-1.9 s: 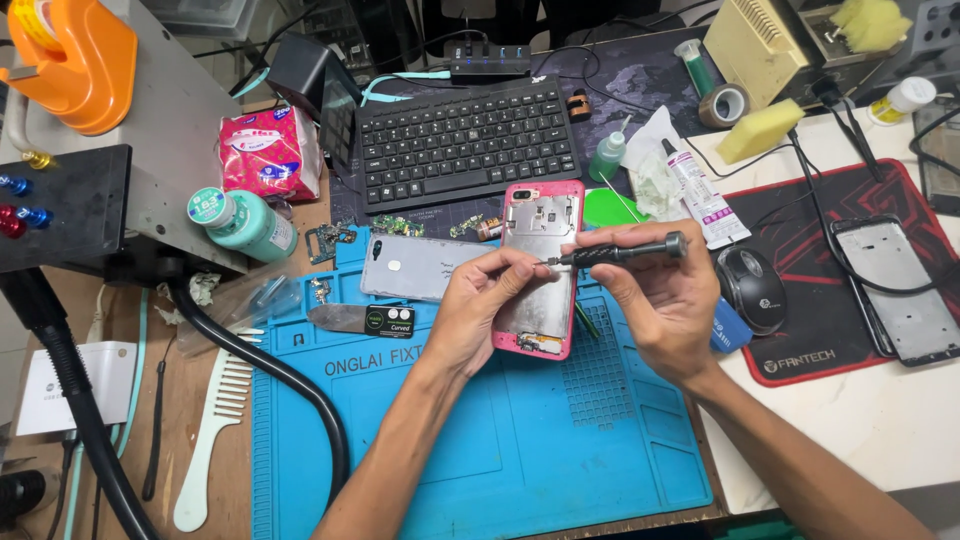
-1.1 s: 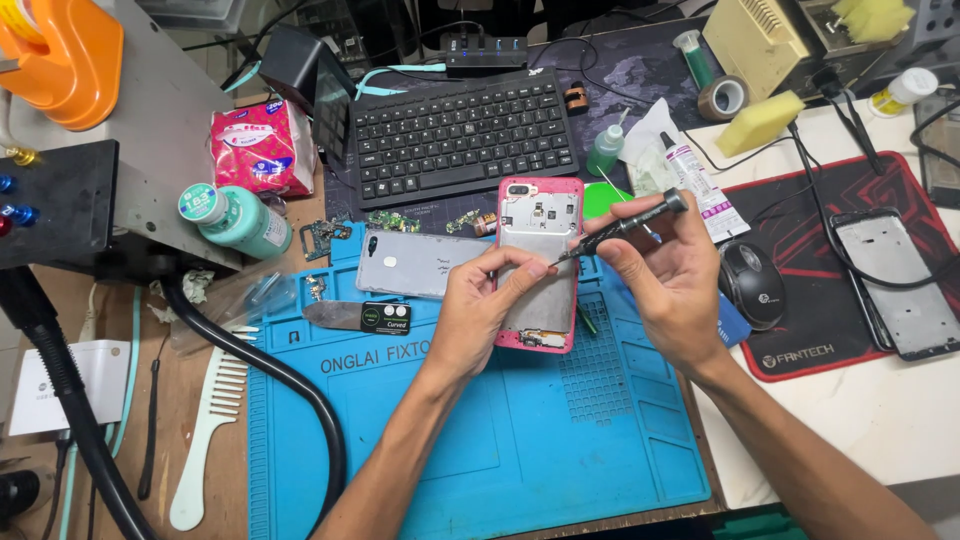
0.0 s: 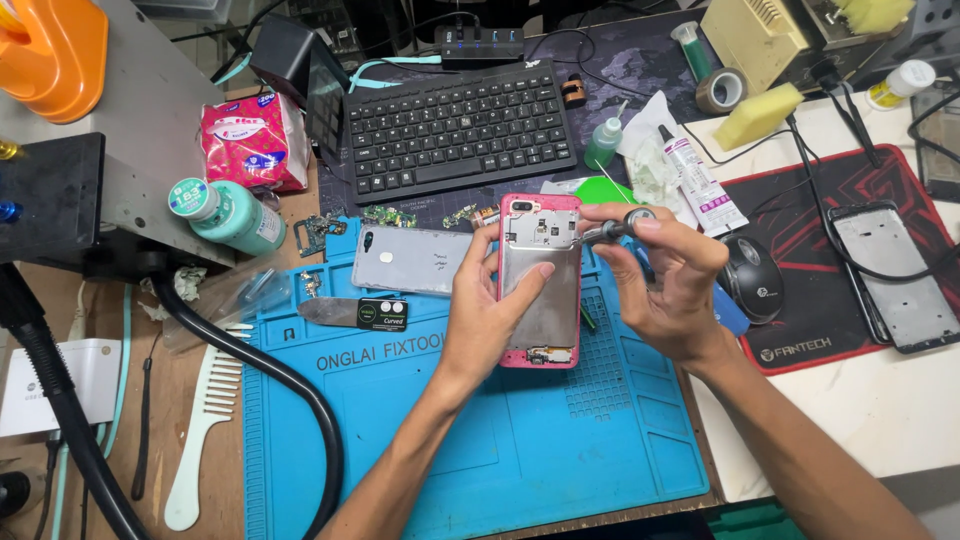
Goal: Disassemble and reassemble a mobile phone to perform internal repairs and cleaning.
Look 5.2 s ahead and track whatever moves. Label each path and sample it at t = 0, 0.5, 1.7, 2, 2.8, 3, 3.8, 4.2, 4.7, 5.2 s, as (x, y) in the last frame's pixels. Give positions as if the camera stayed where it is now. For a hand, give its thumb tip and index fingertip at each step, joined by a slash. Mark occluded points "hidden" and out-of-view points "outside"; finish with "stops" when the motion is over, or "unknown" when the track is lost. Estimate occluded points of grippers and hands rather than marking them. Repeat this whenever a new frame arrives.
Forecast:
pink phone with exposed back: (540, 280) (543, 283) (541, 282) (539, 283) (543, 284) (543, 283) (543, 284) (541, 283) (523, 256) (562, 233)
left hand: (553, 267)/(528, 223) (554, 271)/(533, 228) (549, 268)/(526, 228) (550, 267)/(526, 227) (551, 270)/(528, 228) (551, 269)/(528, 228) (551, 270)/(530, 229) (551, 269)/(529, 228) (500, 231)/(495, 204) (435, 229)/(441, 218)
right hand: (597, 245)/(644, 225) (625, 233)/(663, 217) (609, 243)/(662, 225) (627, 230)/(663, 218) (635, 228)/(666, 224) (633, 225)/(660, 221) (627, 228)/(667, 225) (625, 227)/(648, 217) (570, 240)/(588, 181) (584, 217)/(577, 232)

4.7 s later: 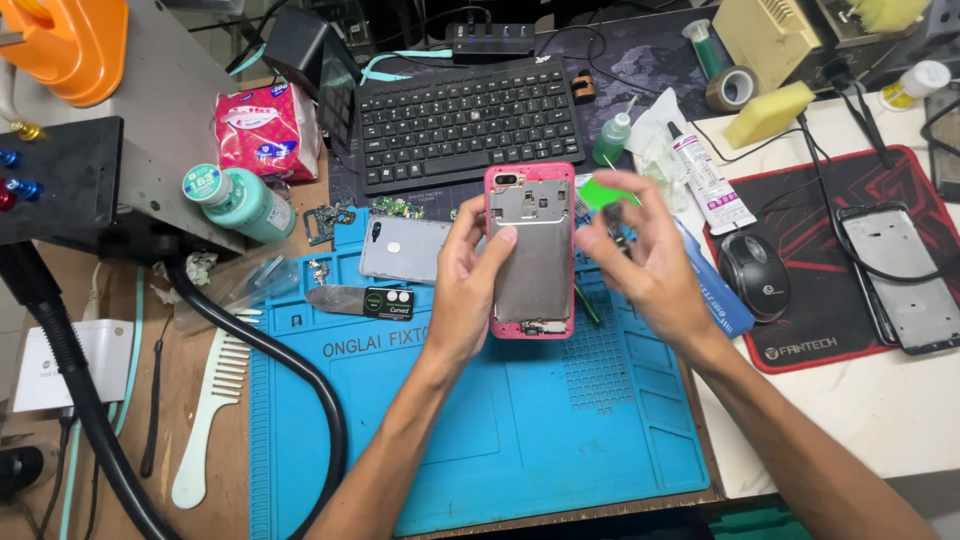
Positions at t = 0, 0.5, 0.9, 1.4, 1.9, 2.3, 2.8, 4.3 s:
pink phone with exposed back: (531, 251) (570, 229) (588, 211) (581, 219) (585, 217) (584, 219) (585, 218) (577, 226)
precision screwdriver: (612, 225) (623, 222) (641, 206) (634, 211) (643, 211) (640, 209) (641, 208) (632, 218)
left hand: (509, 225)/(504, 198) (445, 222)/(451, 211) (427, 254)/(432, 253) (432, 252)/(438, 247) (421, 246)/(423, 240) (436, 250)/(428, 245) (398, 238)/(408, 237) (489, 249)/(491, 229)
right hand: (579, 235)/(598, 176) (593, 213)/(586, 228) (613, 194)/(604, 207) (605, 199)/(596, 213) (611, 198)/(600, 209) (609, 199)/(600, 211) (611, 201)/(612, 212) (593, 205)/(589, 221)

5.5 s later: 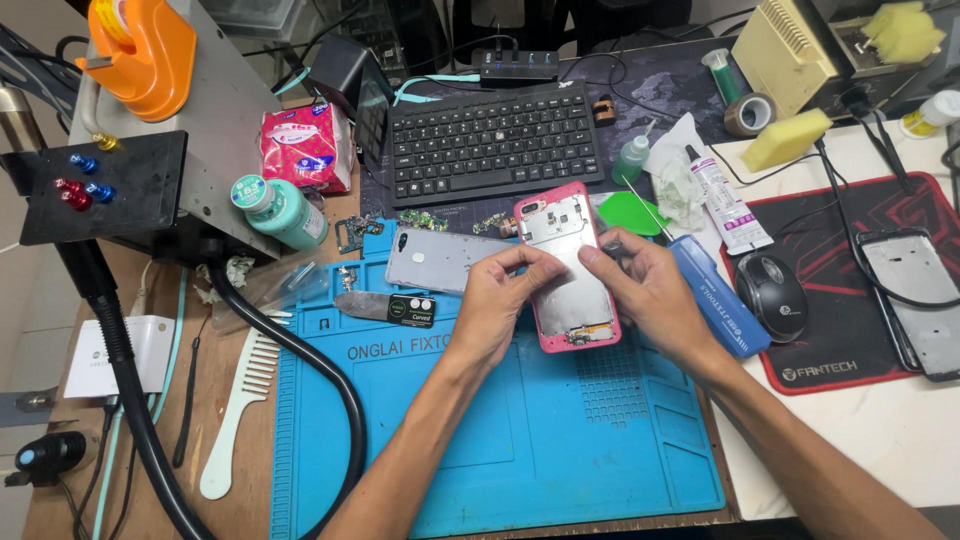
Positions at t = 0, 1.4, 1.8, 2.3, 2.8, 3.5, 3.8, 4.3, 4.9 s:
pink phone with exposed back: (567, 267) (555, 281) (555, 279) (589, 322) (594, 332) (598, 336) (598, 334) (597, 332) (588, 316)
precision screwdriver: (617, 253) (618, 262) (629, 253) (630, 264) (626, 265) (635, 273) (631, 259) (627, 264) (683, 259)
left hand: (561, 260)/(561, 267) (545, 248)/(553, 271) (548, 253)/(552, 270) (594, 293)/(592, 253) (599, 301)/(597, 260) (605, 308)/(604, 265) (605, 308)/(604, 265) (603, 307)/(602, 263) (586, 290)/(582, 251)
right hand: (579, 254)/(580, 265) (619, 264)/(631, 249) (632, 252)/(646, 237) (643, 272)/(689, 268) (630, 269)/(664, 256) (623, 276)/(676, 262) (642, 257)/(666, 251) (632, 265)/(660, 259) (704, 248)/(723, 236)

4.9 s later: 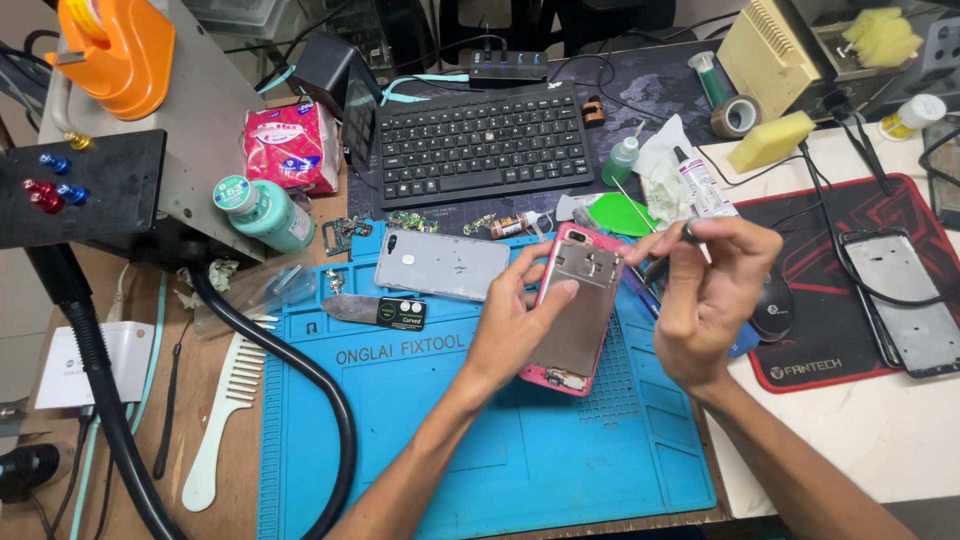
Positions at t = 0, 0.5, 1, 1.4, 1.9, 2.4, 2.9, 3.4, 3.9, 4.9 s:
pink phone with exposed back: (573, 310) (544, 273) (557, 260) (558, 262) (554, 266) (559, 261) (567, 253) (567, 253) (563, 258) (537, 269)
precision screwdriver: (665, 252) (604, 260) (609, 251) (610, 246) (606, 250) (614, 250) (623, 244) (624, 244) (620, 246) (635, 236)
left hand: (571, 285)/(567, 247) (540, 251)/(525, 210) (451, 213)/(453, 215) (433, 258)/(426, 255) (427, 249)/(425, 255) (462, 241)/(463, 235) (515, 256)/(509, 244) (511, 253)/(508, 227) (524, 259)/(530, 252) (525, 251)/(536, 255)
right hand: (684, 241)/(702, 229) (570, 260)/(568, 260) (577, 246)/(575, 256) (576, 245)/(579, 256) (572, 249)/(573, 259) (579, 244)/(578, 254) (584, 236)/(582, 245) (587, 235)/(583, 245) (580, 238)/(581, 250) (619, 238)/(633, 224)

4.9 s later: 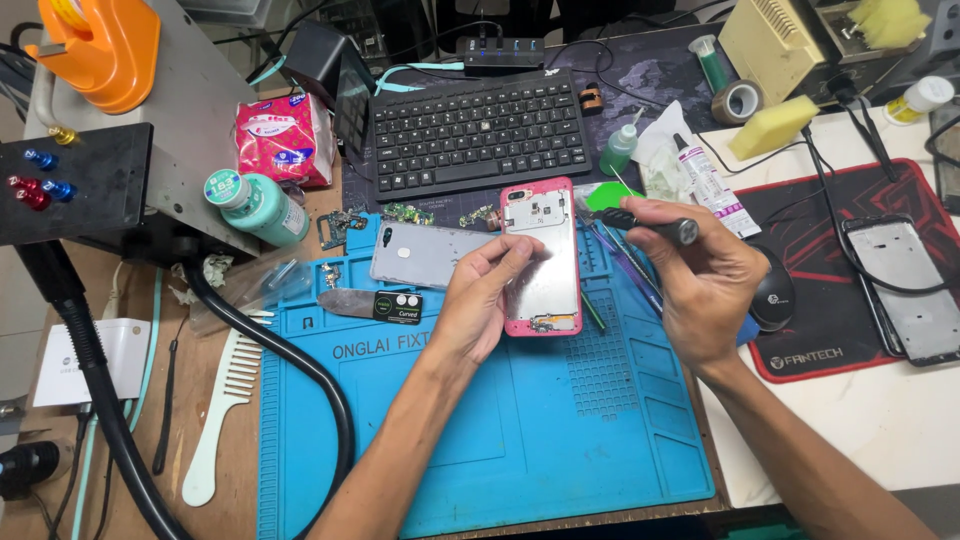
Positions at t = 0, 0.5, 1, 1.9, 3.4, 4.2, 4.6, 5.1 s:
pink phone with exposed back: (542, 258) (544, 260) (543, 247) (537, 244) (538, 240) (530, 239) (545, 247) (556, 251)
precision screwdriver: (642, 224) (614, 236) (622, 232) (602, 267) (648, 223) (583, 268) (618, 248) (640, 229)
left hand: (529, 240)/(540, 245) (540, 246)/(549, 255) (536, 261)/(488, 186) (529, 260)/(489, 187) (548, 260)/(531, 233) (539, 260)/(520, 233) (550, 262)/(551, 248) (572, 274)/(568, 263)
right hand: (626, 226)/(640, 211) (612, 232)/(619, 217) (630, 228)/(638, 200) (606, 274)/(630, 260) (632, 241)/(702, 203) (579, 288)/(596, 256) (613, 265)/(661, 226) (634, 245)/(691, 218)

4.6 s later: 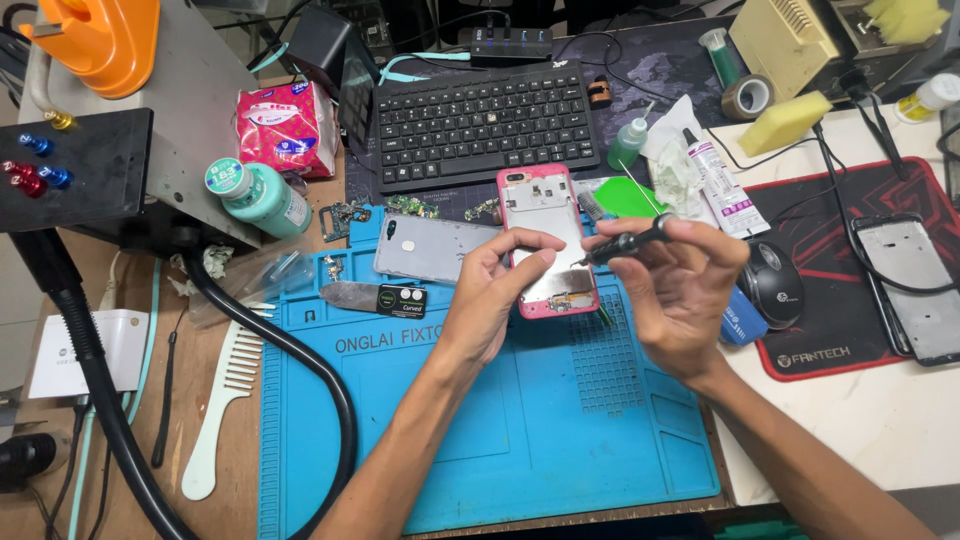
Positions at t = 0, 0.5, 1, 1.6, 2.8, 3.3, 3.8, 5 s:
pink phone with exposed back: (547, 241) (559, 246) (558, 247) (556, 248) (459, 201) (465, 203) (466, 203) (496, 214)
precision screwdriver: (622, 243) (645, 224) (645, 229) (631, 232) (538, 219) (539, 219) (539, 220) (597, 156)
left hand: (553, 257)/(554, 242) (575, 269)/(571, 258) (570, 265)/(571, 261) (571, 268)/(572, 263) (501, 228)/(446, 180) (512, 232)/(457, 183) (514, 232)/(454, 181) (524, 239)/(530, 238)
right hand: (617, 260)/(667, 221) (639, 241)/(697, 214) (637, 247)/(696, 217) (620, 251)/(684, 212) (535, 241)/(556, 194) (537, 240)/(558, 194) (540, 240)/(557, 195) (596, 164)/(645, 95)

